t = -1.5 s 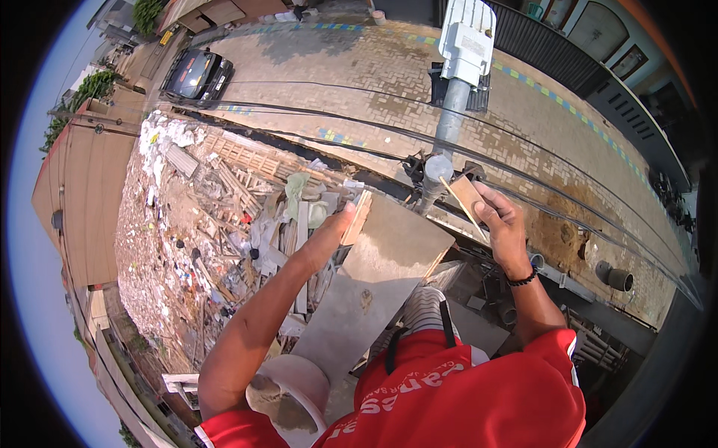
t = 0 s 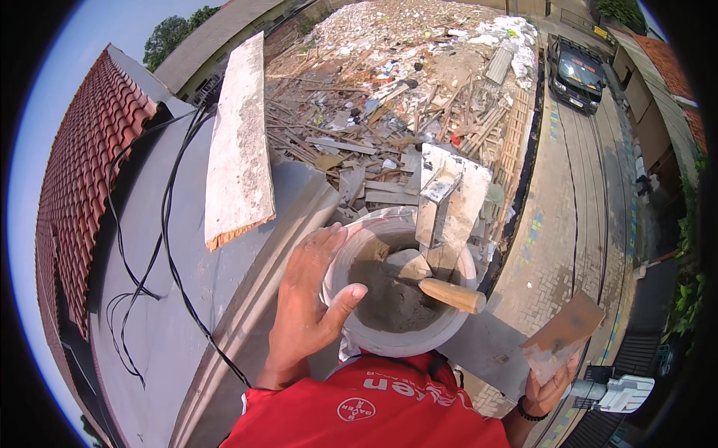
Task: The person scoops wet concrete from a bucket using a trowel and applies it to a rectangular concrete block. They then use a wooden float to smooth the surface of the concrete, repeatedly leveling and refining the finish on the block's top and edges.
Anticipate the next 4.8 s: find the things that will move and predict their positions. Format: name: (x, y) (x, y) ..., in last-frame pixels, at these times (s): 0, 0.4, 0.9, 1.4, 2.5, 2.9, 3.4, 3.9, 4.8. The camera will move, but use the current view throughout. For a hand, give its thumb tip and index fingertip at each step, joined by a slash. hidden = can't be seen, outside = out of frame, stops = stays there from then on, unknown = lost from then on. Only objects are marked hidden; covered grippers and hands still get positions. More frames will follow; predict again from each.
white plastic mortar bucket: (398, 282) (395, 283) (389, 286) (366, 274) (538, 232) (591, 288) (566, 428) outside (442, 446)
flat brown rectangular smoothing board: (562, 335) (528, 302) (451, 299) (426, 296) (686, 186) hidden hidden hidden outside
wooden-handled trowel: (435, 286) (431, 284) (412, 279) hidden (573, 246) (627, 309) outside hidden outside
cement-stained float with handle: (449, 207) (450, 202) (451, 201) (433, 188) (607, 155) (676, 236) hidden hidden outside
left hand: (369, 299)/(342, 234) (344, 294)/(321, 264) (342, 291)/(323, 265) (380, 329)/(385, 264) (395, 272)/(394, 256) (417, 251)/(414, 236) (472, 322)/(469, 305) (473, 315)/(468, 300) (457, 289)/(450, 274)
right hand: (553, 356)/(565, 334) (529, 325)/(528, 298) (458, 313)/(447, 289) (447, 302)/(409, 279) (687, 222)/(667, 169) unknown

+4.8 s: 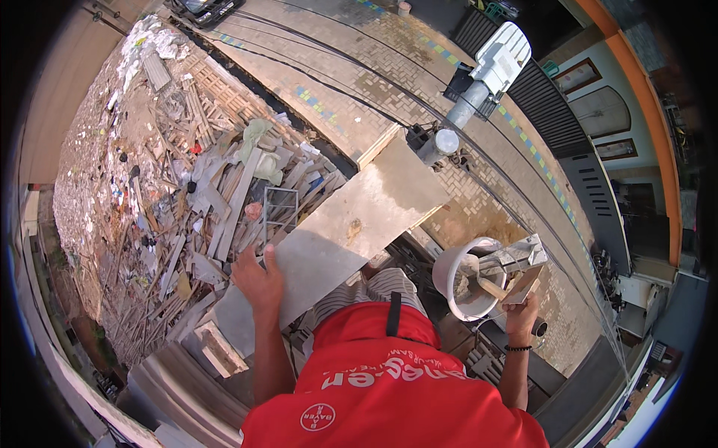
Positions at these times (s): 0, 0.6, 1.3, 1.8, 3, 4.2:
white plastic mortar bucket: (469, 279) (460, 275) (452, 275) (441, 262) (445, 274) (438, 237)
flat brown rectangular smoothing board: (524, 284) (494, 278) (479, 274) (459, 263) (459, 267) (454, 227)
wooden-handled trowel: (485, 282) (470, 278) (460, 277) (445, 262) hidden hidden
cement-stained float with handle: (517, 256) (497, 255) (481, 254) (466, 245) (473, 266) (468, 227)
left hand: (268, 248)/(255, 247) (268, 259)/(260, 264) (260, 262)/(256, 269) (241, 277)/(224, 275) (260, 148)/(239, 154) (275, 157)/(259, 163)
right hand: (528, 292)/(520, 298) (499, 280)/(493, 287) (483, 276)/(480, 281) (462, 263)/(461, 268) (464, 267)/(459, 269) (460, 227)/(457, 231)

